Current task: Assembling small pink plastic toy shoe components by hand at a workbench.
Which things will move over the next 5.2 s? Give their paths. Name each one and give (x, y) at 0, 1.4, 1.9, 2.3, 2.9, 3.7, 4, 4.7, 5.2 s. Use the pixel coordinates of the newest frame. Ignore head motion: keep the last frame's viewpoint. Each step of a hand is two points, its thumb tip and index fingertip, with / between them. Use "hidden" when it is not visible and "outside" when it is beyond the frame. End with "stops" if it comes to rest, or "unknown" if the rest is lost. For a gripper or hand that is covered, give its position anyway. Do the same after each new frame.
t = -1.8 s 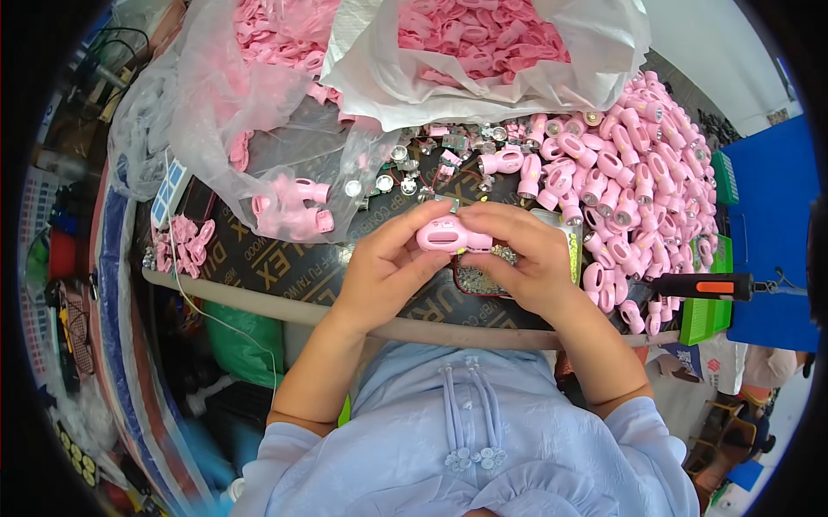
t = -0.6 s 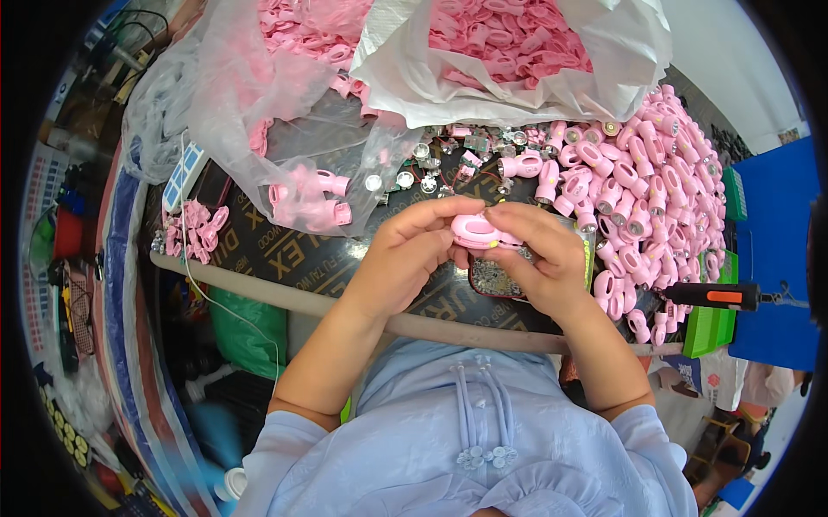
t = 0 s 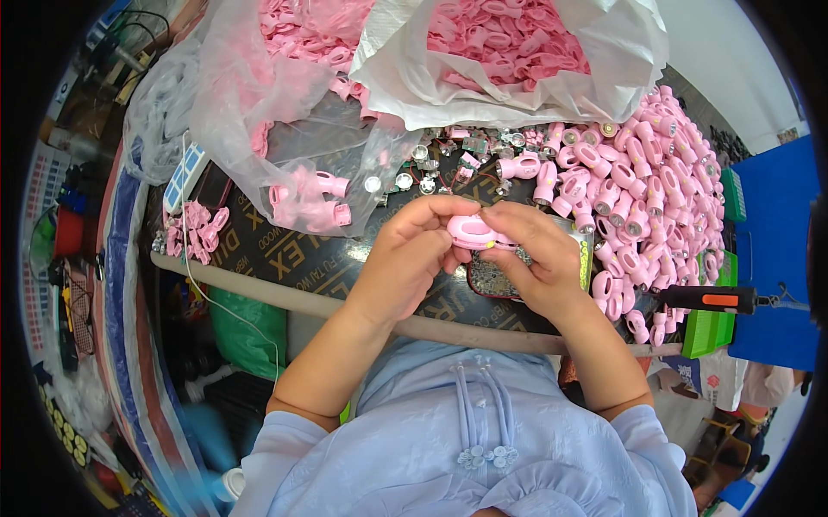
pink plastic toy with yellow switch: (480, 233) (548, 228) (539, 230) (546, 225) (545, 229) (543, 231) (543, 237) (541, 228) (527, 247)
left hand: (450, 235)/(471, 207) (495, 228)/(498, 220) (495, 228)/(501, 221) (501, 232)/(508, 219) (522, 238)/(539, 196) (513, 246)/(537, 202) (522, 258)/(548, 206) (515, 245)/(529, 193) (510, 273)/(533, 216)
right hand: (489, 252)/(486, 216) (551, 246)/(560, 212) (541, 251)/(549, 214) (547, 243)/(560, 209) (548, 245)/(560, 209) (547, 253)/(564, 209) (549, 256)/(560, 218) (543, 248)/(558, 208) (528, 270)/(539, 222)

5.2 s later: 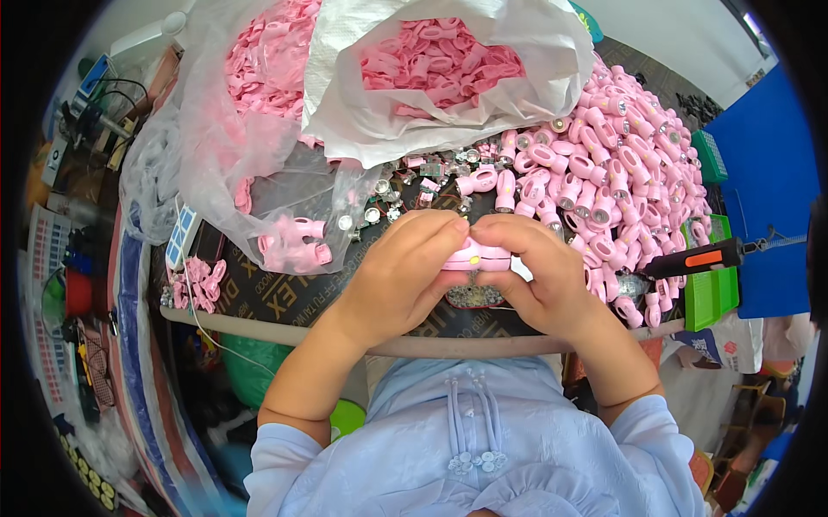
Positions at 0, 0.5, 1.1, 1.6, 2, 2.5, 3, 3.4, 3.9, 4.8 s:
pink plastic toy with yellow switch: (474, 256) (470, 266) (459, 256) (464, 253) (594, 161) hidden hidden hidden hidden hidden
pink lower shell half: hidden hidden hidden hidden hidden hidden hidden hidden (320, 209) (454, 272)
small pink LED battery module: hidden hidden hidden hidden hidden hidden (449, 243) (502, 216) (494, 221) (441, 260)
left hand: (466, 282)/(469, 227) (460, 283)/(466, 241) (456, 284)/(463, 238) (444, 225)/(472, 267) (422, 251)/(426, 262) (431, 241)/(438, 219) (447, 227)/(454, 212) (327, 202)/(329, 185) (322, 219)/(320, 191) (436, 271)/(430, 246)
right hand: (482, 277)/(478, 231) (477, 281)/(479, 245) (469, 273)/(471, 236) (483, 263)/(463, 224) (599, 164)/(606, 149) (634, 108)/(637, 91) (470, 240)/(452, 217) (504, 226)/(502, 211) (503, 217)/(496, 214) (458, 272)/(453, 255)

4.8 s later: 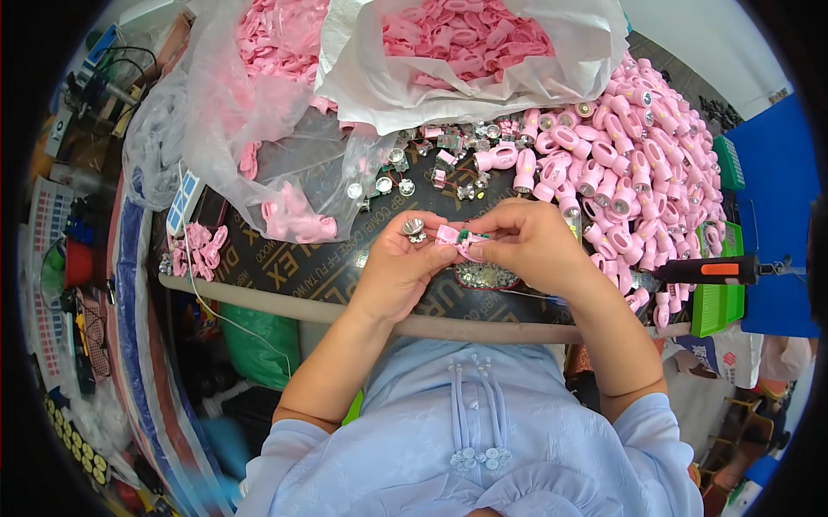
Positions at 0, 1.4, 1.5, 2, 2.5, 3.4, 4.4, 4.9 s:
pink lower shell half: (466, 251) (447, 257) (446, 250) (438, 246) (436, 243) (442, 249) (413, 247) (394, 237)
small pink LED battery module: (453, 237) hidden hidden (434, 245) (428, 248) (439, 253) (409, 247) (389, 237)
silver reflector cup: (413, 230) (457, 233) (462, 228) (469, 227) (467, 231) (454, 236) (428, 241) (413, 227)
left hand: (447, 248)/(442, 222) (454, 255)/(459, 230) (449, 255)/(455, 226) (458, 247)/(455, 231) (451, 247)/(445, 241) (447, 251)/(450, 218) (414, 263)/(414, 223) (397, 253)/(393, 219)
right hand: (470, 250)/(466, 233) (467, 244)/(475, 228) (475, 235)/(479, 224) (482, 224)/(475, 227) (478, 232)/(480, 230) (463, 239)/(471, 235) (464, 70)/(455, 58) (441, 72)/(422, 56)

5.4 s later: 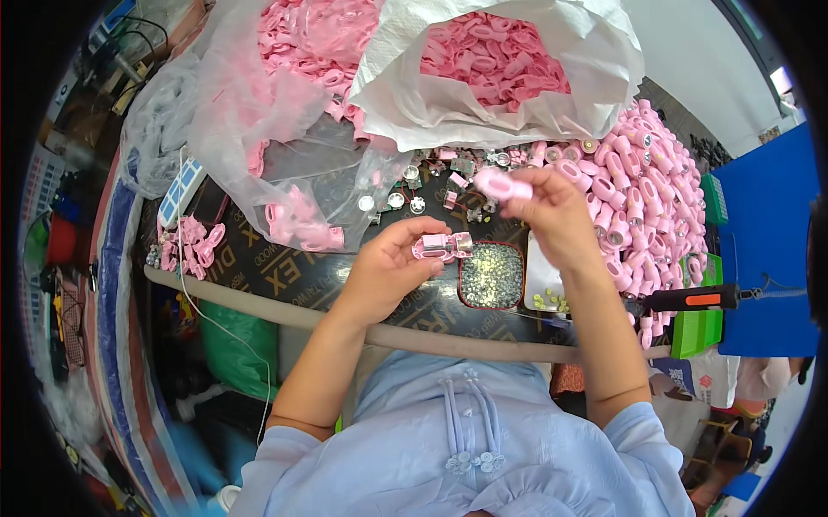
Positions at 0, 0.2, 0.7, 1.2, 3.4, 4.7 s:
pink lower shell half: (440, 247) (432, 254) (442, 254) (451, 255) (440, 250) (409, 233)
pink upper shell half: (502, 186) (466, 244) (455, 256) (471, 229) hidden (432, 248)
small pink LED battery module: (435, 246) (437, 247) (442, 249) (448, 252) (442, 249) (400, 233)
silver reflector cup: (462, 244) (464, 246) (470, 251) (477, 256) hidden (431, 224)
left hand: (439, 265)/(443, 226) (450, 269)/(450, 226) (447, 281)/(449, 229) (449, 271)/(444, 215) (445, 268)/(446, 232) (406, 255)/(395, 214)
right hand: (509, 205)/(509, 177) (477, 264)/(478, 227) (468, 277)/(467, 240) (493, 246)/(487, 220) (466, 259)/(468, 251) (458, 246)/(448, 232)

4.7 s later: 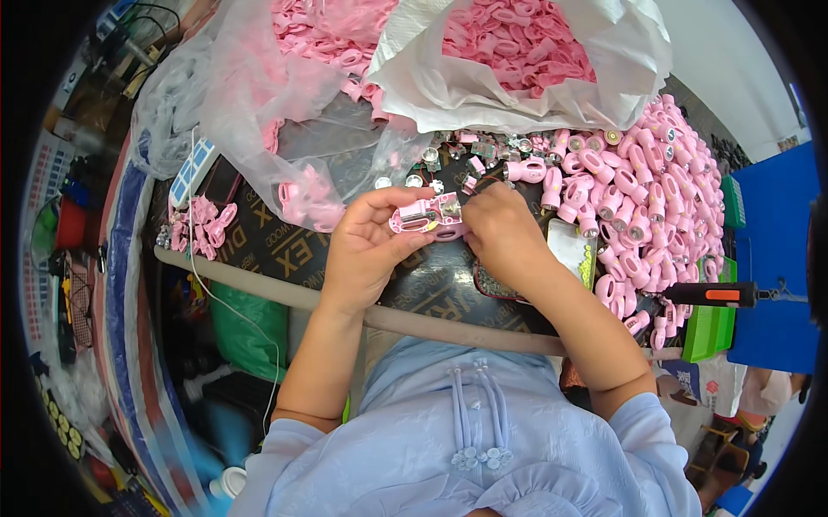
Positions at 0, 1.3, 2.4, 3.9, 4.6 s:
pink lower shell half: (426, 216) (463, 243) (464, 245) (463, 245) (458, 249)
tiny yellow switch: (428, 227) (469, 242) (477, 243) (474, 244) (468, 247)
left hand: (422, 239)/(412, 197) (450, 246)/(456, 202) (433, 236)/(458, 206) (428, 230)/(453, 200) (427, 228)/(452, 206)
right hand: (475, 231)/(465, 217) (480, 256)/(477, 213) (482, 255)/(478, 212) (479, 258)/(476, 212) (475, 264)/(471, 217)

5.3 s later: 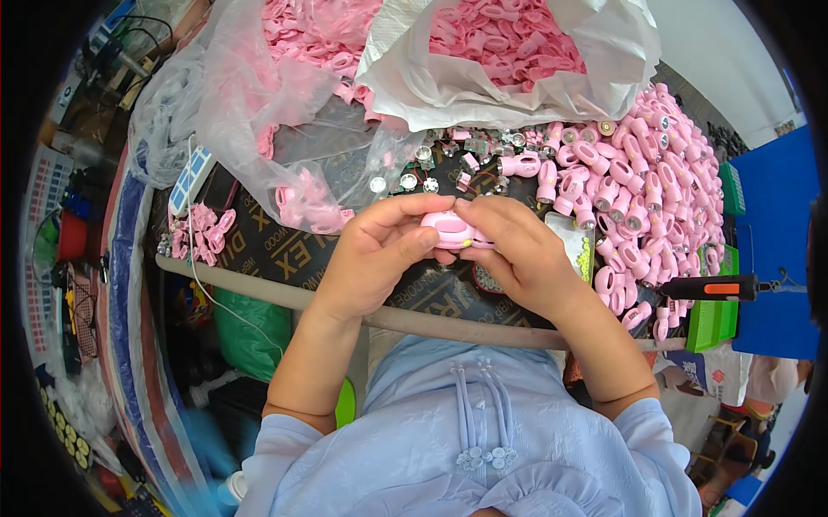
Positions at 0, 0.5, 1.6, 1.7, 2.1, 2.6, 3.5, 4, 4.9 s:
pink lower shell half: (454, 244) (455, 247) (527, 221) (532, 220) (520, 230) (515, 230) (513, 232) (515, 232) (503, 225)
pink upper shell half: (453, 227) (454, 231) (530, 206) (535, 204) (522, 214) (517, 214) (513, 217) (516, 218) (505, 212)
tiny yellow switch: (466, 243) (468, 247) (539, 224) (543, 222) (531, 230) (526, 229) (525, 232) (527, 232) (505, 222)
left hand: (433, 230)/(449, 199) (428, 232)/(448, 209) (454, 212)/(452, 208) (452, 213)/(453, 207) (480, 218)/(480, 209) (478, 223)/(475, 213) (474, 232)/(477, 220) (500, 238)/(506, 189) (490, 232)/(504, 192)
right hand: (471, 253)/(463, 209) (473, 256)/(465, 213) (537, 233)/(545, 191) (541, 232)/(550, 190) (531, 245)/(535, 197) (526, 244)/(529, 196) (524, 238)/(525, 197) (526, 237)/(530, 195) (515, 240)/(521, 199)

